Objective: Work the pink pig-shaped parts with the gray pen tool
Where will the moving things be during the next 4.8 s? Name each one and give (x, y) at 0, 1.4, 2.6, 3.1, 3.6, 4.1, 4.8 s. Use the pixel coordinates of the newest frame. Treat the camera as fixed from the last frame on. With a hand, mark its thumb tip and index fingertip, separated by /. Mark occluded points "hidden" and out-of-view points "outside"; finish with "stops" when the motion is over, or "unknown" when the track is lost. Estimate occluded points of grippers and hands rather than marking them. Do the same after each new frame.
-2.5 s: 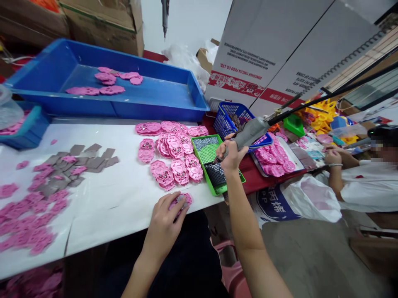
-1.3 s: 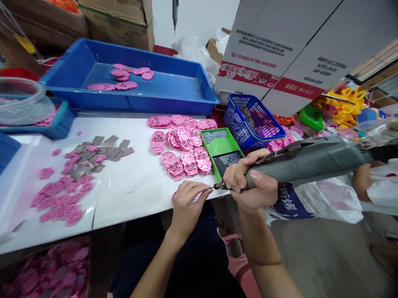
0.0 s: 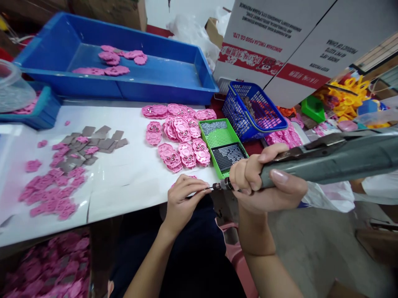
gray electric screwdriver: (323, 164) (245, 154) (281, 147) (301, 176) (296, 177) (291, 181) (227, 140)
left hand: (210, 188)/(211, 188) (191, 189)/(195, 185) (192, 188)/(197, 183) (192, 198)/(198, 194) (195, 197)/(200, 196) (195, 196)/(199, 195) (194, 187)/(188, 173)
right hand: (277, 167)/(270, 165) (207, 163)/(210, 159) (235, 156)/(235, 150) (240, 186)/(238, 179) (241, 185)/(240, 181) (234, 186)/(229, 187) (196, 150)/(199, 144)

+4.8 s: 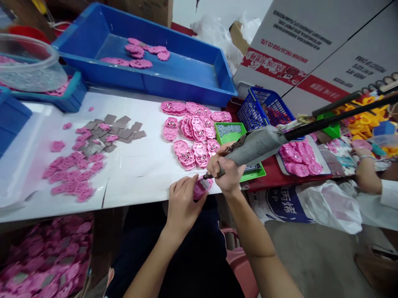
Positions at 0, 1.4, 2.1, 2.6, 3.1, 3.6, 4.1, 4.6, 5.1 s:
gray electric screwdriver: (252, 147) (320, 170) (372, 196) (392, 205) (377, 207) (366, 205) (363, 194) (328, 182) (326, 183)
pink pig-shaped part with gray plate: (202, 187) (116, 113) (105, 99) stops
pink pig-shaped part: (170, 128) (170, 128) (170, 128) (170, 128) (170, 128) (170, 128) (163, 130) (164, 174) (164, 174)
small gray plate: hidden hidden hidden hidden hidden hidden hidden (126, 120) (163, 163)
left hand: (205, 189)/(200, 174) (124, 119)/(123, 114) (225, 203)/(227, 203) (225, 206)/(225, 208) (227, 206)/(228, 209) (185, 158)/(182, 152) (165, 138)/(163, 140) (141, 132)/(142, 132) (165, 165)/(172, 156)
right hand: (219, 153)/(221, 147) (278, 167)/(280, 163) (303, 192)/(302, 187) (323, 200)/(317, 193) (330, 201)/(321, 196) (307, 191)/(304, 185) (306, 184)/(307, 177) (296, 176)/(299, 169) (294, 173)/(299, 169)

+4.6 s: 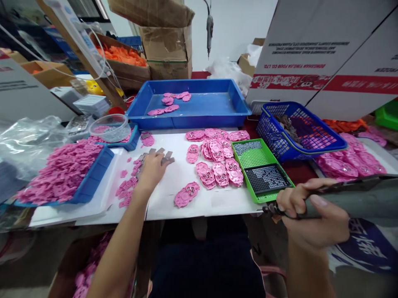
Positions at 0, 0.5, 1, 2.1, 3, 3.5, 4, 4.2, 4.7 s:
gray electric screwdriver: (348, 201) (342, 202) (336, 199) (276, 183) (275, 188) (273, 192) (312, 177) (337, 158) (319, 158)
pink pig-shaped part: (187, 195) (187, 195) (188, 193) (215, 210) (216, 209) (216, 208) (217, 210) (218, 212) (225, 212)
small gray plate: (159, 153) (184, 185) (189, 191) (216, 207) (216, 206) (216, 206) (217, 208) (218, 209) (228, 212)
left hand: (169, 160)/(170, 160) (186, 187)/(192, 179) (192, 193)/(190, 184) (219, 211)/(220, 206) (219, 212)/(221, 207) (219, 212)/(222, 206) (219, 213)/(222, 207) (220, 215)/(224, 208) (228, 218)/(232, 204)
right hand: (309, 194)/(311, 187) (305, 192)/(309, 187) (302, 194)/(299, 184) (235, 184)/(239, 184) (231, 189)/(233, 184) (226, 192)/(230, 190) (267, 177)/(266, 175) (290, 159)/(293, 159) (285, 155)/(287, 156)

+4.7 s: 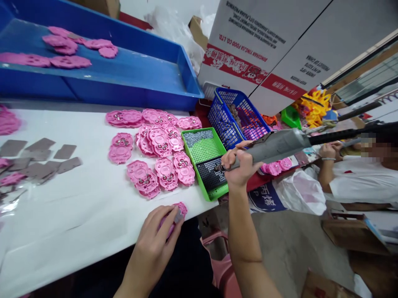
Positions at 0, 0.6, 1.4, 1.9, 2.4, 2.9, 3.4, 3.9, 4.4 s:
gray electric screwdriver: (267, 149) (263, 148) (243, 200) (227, 185) (225, 185) (223, 178) (272, 196) (280, 209) (273, 212)
pink pig-shaped part: (174, 215) (173, 220) (164, 222) (158, 221) (157, 223) (160, 224) (162, 226) (160, 229) (159, 232)
small gray plate: (177, 215) (177, 217) (172, 217) (170, 215) (169, 216) (168, 216) (173, 218) hidden hidden
left hand: (177, 220)/(182, 206) (178, 220)/(182, 208) (178, 215)/(177, 206) (179, 213)/(175, 201) (178, 212)/(174, 200) (178, 212)/(173, 198) (181, 213)/(181, 205) (179, 213)/(180, 214) (180, 214)/(180, 216)
right hand: (239, 145)/(240, 145) (233, 146)/(235, 147) (191, 202)/(195, 195) (187, 190)/(191, 183) (182, 190)/(189, 184) (180, 190)/(186, 181) (211, 198)/(212, 187) (220, 207)/(218, 198) (213, 210)/(213, 203)

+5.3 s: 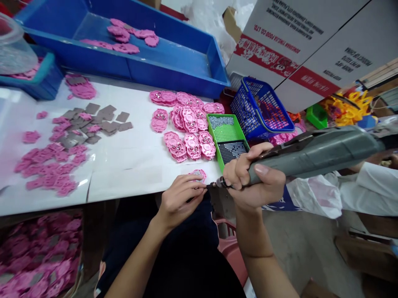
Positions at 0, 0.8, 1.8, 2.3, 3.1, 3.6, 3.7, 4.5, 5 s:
gray electric screwdriver: (308, 156) (307, 165) (320, 185) (307, 184) (259, 162) (274, 159) (272, 154) (258, 149) (246, 138)
left hand: (204, 190)/(205, 194) (199, 193)/(200, 195) (204, 203)/(198, 204) (198, 195)/(197, 195) (197, 175)/(200, 175) (198, 176)/(201, 176) (198, 176)/(201, 177) (203, 180)/(200, 168) (203, 181)/(200, 166)
right hand: (257, 162)/(257, 162) (252, 168)/(251, 165) (288, 189)/(280, 187) (260, 182)/(256, 180) (219, 161)/(223, 161) (233, 160)/(233, 157) (231, 156)/(232, 153) (223, 150)/(225, 147) (210, 148)/(215, 146)

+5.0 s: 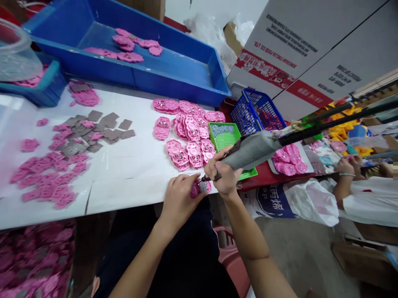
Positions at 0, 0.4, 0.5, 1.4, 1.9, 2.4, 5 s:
gray electric screwdriver: (249, 151) (257, 159) (262, 163) (293, 179) (294, 187) (295, 196) (288, 136)
pink pig-shaped part: (200, 188) (202, 188) (205, 186) hidden hidden (119, 110) (119, 110)
small gray plate: (203, 187) (205, 187) (208, 186) hidden hidden hidden (114, 96)
pink pig-shaped part: (179, 158) (179, 158) (179, 158) (179, 158) hidden hidden (165, 183)
right hand: (214, 160)/(218, 157) (225, 165)/(224, 160) (230, 166)/(229, 161) (280, 180)/(277, 179) unknown

